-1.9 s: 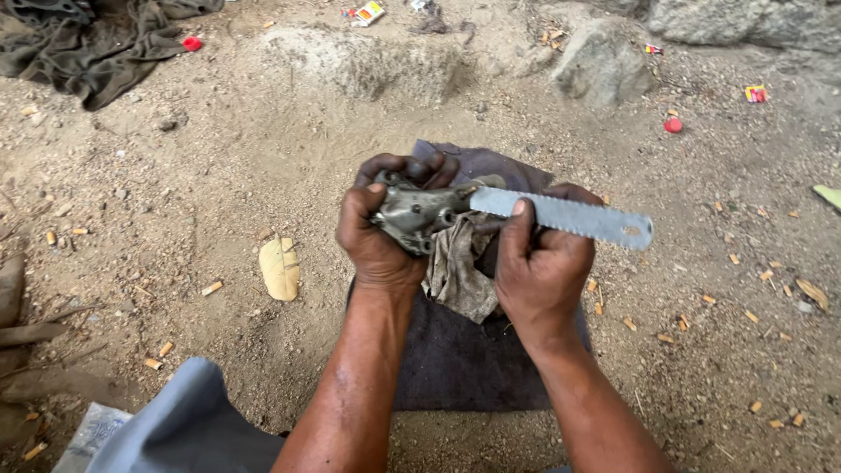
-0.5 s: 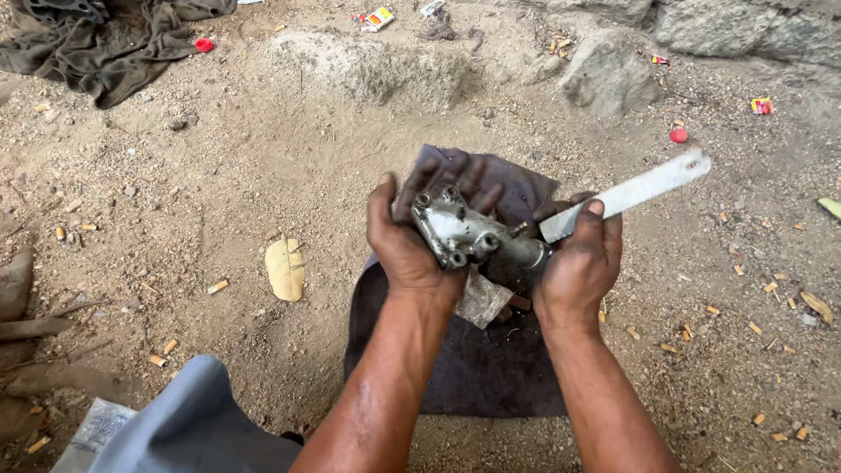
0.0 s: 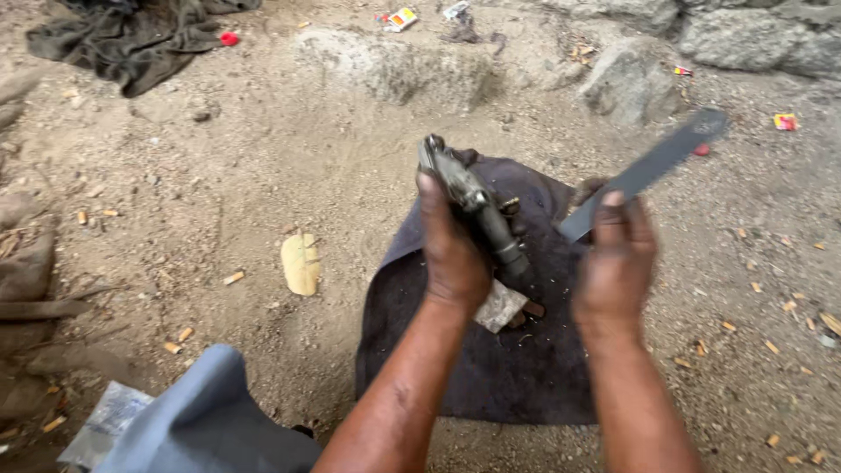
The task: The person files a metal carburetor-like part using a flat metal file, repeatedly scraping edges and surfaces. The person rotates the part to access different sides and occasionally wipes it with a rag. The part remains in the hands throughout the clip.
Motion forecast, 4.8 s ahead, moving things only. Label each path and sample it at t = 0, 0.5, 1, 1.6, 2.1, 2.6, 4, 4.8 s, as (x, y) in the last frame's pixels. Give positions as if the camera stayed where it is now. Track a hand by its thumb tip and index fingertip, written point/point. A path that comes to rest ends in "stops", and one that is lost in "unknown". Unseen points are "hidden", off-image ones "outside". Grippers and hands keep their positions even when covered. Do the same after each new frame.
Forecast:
grey metal housing with pipe neck: (473, 204) (502, 213) (504, 219) (497, 217) (498, 219) stops
flat serrated metal blade: (643, 173) (667, 186) (626, 188) (596, 187) (612, 187) (627, 178) (620, 183) (580, 197)
left hand: (417, 176)/(472, 152) (486, 182)/(479, 156) (483, 187)/(488, 177) (472, 182)/(478, 174) (471, 183)/(480, 182) (475, 177)/(490, 176) (490, 183)/(489, 170) (485, 181)/(493, 190)
right hand: (615, 192)/(591, 186) (578, 204)/(570, 205) (551, 211)/(549, 208) (534, 221)/(538, 199) (544, 213)/(542, 209) (563, 211)/(561, 212) (548, 206)/(550, 206) (537, 213)/(529, 213)

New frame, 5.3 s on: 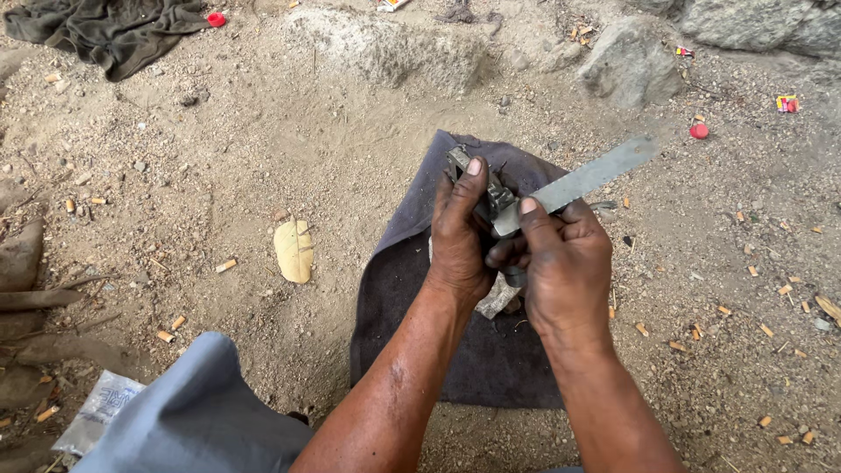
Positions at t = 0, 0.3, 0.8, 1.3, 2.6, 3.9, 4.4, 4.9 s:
grey metal housing with pipe neck: (494, 205) (495, 209) (492, 205) (494, 206) (493, 209) (436, 166) (466, 236) (467, 240)
flat serrated metal blade: (578, 183) (598, 178) (593, 173) (591, 172) (594, 167) hidden (576, 201) (683, 174)
small greasy grey rag: (497, 293) (497, 293) (497, 293) (497, 293) (497, 293) (481, 260) (484, 242) (521, 259)
left hand: (473, 161)/(493, 176) (471, 163)/(490, 171) (468, 164)/(496, 179) (471, 165)/(487, 172) (465, 172)/(492, 187) (468, 159)/(436, 144) (488, 195)/(473, 188) (457, 161)/(443, 179)
right hand: (524, 203)/(515, 205) (536, 199)/(534, 193) (529, 201)/(526, 198) (527, 196)/(525, 193) (533, 199)/(533, 197) (517, 240)/(521, 232) (521, 212)/(519, 215) (619, 174)/(603, 189)

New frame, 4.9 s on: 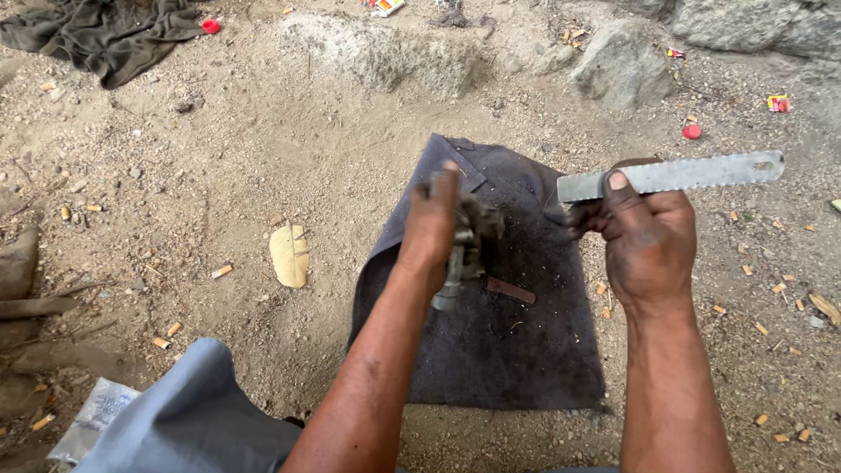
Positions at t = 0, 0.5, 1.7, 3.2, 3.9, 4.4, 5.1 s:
grey metal housing with pipe neck: (461, 243) (488, 247) (502, 261) (499, 251) (497, 242) (446, 208) (436, 195)
flat serrated metal blade: (670, 176) (630, 166) (592, 159) (609, 152) (610, 156) (571, 255) (575, 257)
left hand: (450, 165)/(438, 183) (497, 164)/(488, 170) (519, 180)/(527, 206) (500, 168)/(521, 192) (491, 171)/(517, 202) (437, 177)/(407, 146) (445, 184)/(428, 144)
right hand: (608, 176)/(593, 191) (562, 195)/(574, 181) (534, 226)/(526, 202) (531, 207)/(524, 200) (538, 206)/(540, 192) (508, 229)/(504, 214) (502, 232)/(505, 220)

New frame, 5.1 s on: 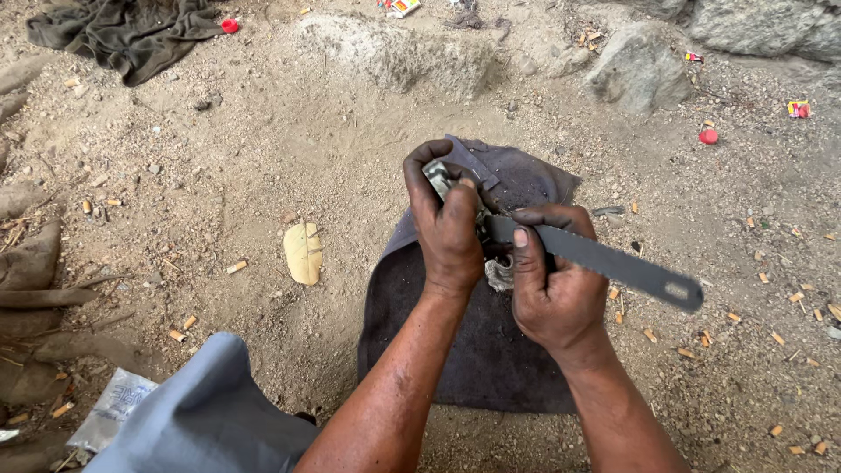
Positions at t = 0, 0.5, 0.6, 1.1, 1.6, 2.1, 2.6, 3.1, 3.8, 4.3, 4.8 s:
grey metal housing with pipe neck: (453, 194) (435, 194) (428, 188) (462, 202) (467, 205) (470, 199) (454, 182) (466, 197) (481, 203) (481, 207) (474, 201)
flat serrated metal blade: (594, 259) (546, 274) (584, 233) (596, 256) (601, 245) (621, 256) (606, 228) (622, 244) (604, 243) (606, 259) (604, 272)
left hand: (463, 184)/(447, 144) (451, 173)/(421, 157) (441, 172)/(425, 158) (436, 165)/(428, 152) (446, 163)/(440, 156) (439, 153)/(440, 148) (478, 164)/(460, 140) (453, 159)/(465, 132) (475, 171)/(497, 150) (474, 174)/(486, 152) (465, 168)/(496, 147)
right hand: (521, 232)/(523, 220) (498, 239)/(498, 229) (515, 225)/(506, 219) (518, 234)/(524, 221) (521, 231)/(523, 219) (540, 231)/(538, 221) (518, 228)/(519, 222) (544, 226)/(524, 215) (522, 230)/(512, 223) (514, 228)/(514, 225) (513, 236)/(514, 223)

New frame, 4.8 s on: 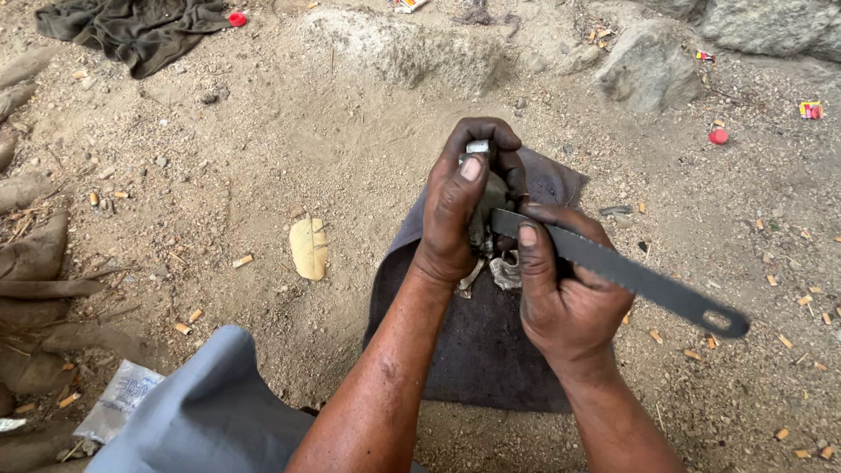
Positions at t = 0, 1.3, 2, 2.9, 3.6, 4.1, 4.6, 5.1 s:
grey metal housing with pipe neck: (486, 197) (501, 206) (545, 220) (479, 151) (500, 152) stops
flat serrated metal blade: (619, 271) (632, 264) (666, 260) (641, 273) (633, 251) (634, 248) (642, 249) (635, 255)
left hand: (480, 164)/(510, 144) (491, 184)/(520, 169) (498, 207)/(530, 135) (423, 152)/(480, 102) (451, 157)/(500, 108) (450, 157)/(504, 110) (455, 159)/(511, 114) (454, 159)/(506, 106)
right hand: (526, 233)/(526, 221) (521, 230)/(524, 217) (611, 203)/(602, 184) (552, 221)/(560, 198) (551, 211)/(558, 191) (554, 211)/(558, 196) stops

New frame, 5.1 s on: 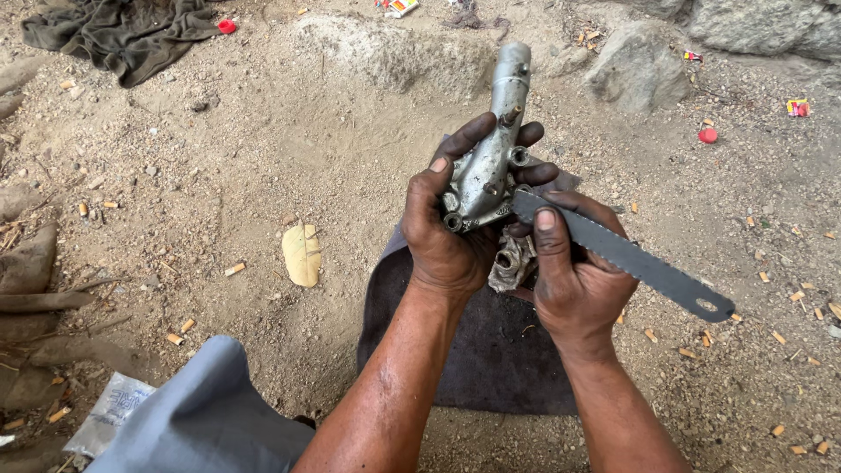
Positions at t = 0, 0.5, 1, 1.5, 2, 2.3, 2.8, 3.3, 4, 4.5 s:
grey metal housing with pipe neck: (490, 158) (490, 158) (497, 158) (504, 158) stops
flat serrated metal blade: (623, 256) (608, 262) (631, 256) (631, 250) (636, 253) (634, 256) (630, 277) (634, 270) (632, 275) (629, 280)
left hand: (440, 164)/(492, 110) (443, 162)/(491, 117) (447, 159)/(501, 113) (454, 161)/(511, 115) (453, 160)/(507, 111) (456, 161)/(508, 111) (457, 169)/(507, 120) (459, 169)/(508, 116) (460, 170)/(509, 127) (462, 170)/(514, 125)
right hand: (547, 218)/(550, 200) (529, 216)/(535, 201) (543, 216)/(544, 208) (541, 213)/(541, 207) (543, 214)/(566, 208) (543, 214)/(567, 206) (549, 219)/(580, 217) stops

